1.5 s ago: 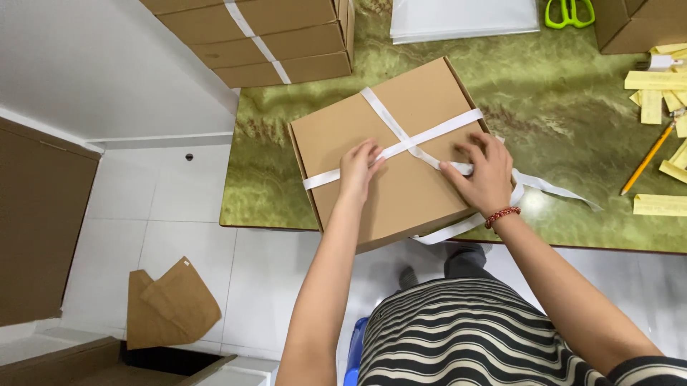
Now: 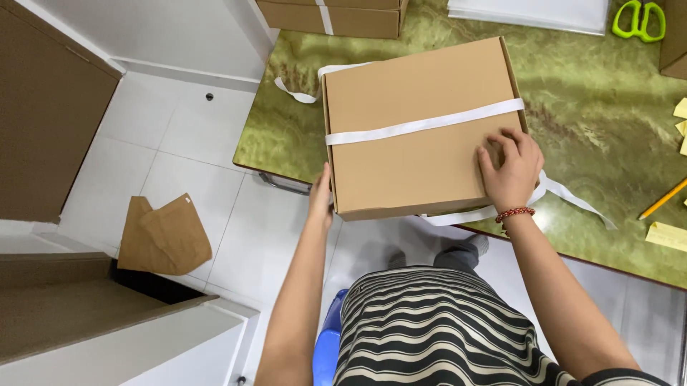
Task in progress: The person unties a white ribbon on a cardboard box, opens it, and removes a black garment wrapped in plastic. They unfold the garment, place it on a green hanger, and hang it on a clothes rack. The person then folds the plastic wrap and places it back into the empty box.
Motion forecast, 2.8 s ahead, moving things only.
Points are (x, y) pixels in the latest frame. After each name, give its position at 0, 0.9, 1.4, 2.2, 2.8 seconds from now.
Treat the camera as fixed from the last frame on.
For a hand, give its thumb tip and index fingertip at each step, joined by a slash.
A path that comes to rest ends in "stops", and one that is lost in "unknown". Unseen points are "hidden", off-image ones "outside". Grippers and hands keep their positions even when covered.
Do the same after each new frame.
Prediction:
flat brown cardboard box: (421, 129) (473, 120) (471, 125) (469, 172) (521, 75)
white ribbon: (423, 124) (423, 124) (456, 110) (339, 161) (341, 179)
left hand: (332, 158)/(332, 166) (408, 170)/(372, 166) (445, 129)/(434, 117) (297, 62)/(315, 66) (272, 110)/(285, 106)
right hand: (481, 149)/(491, 139) (506, 168)/(499, 179) (499, 170)/(498, 176) (584, 142)/(556, 153) (554, 110)/(546, 123)

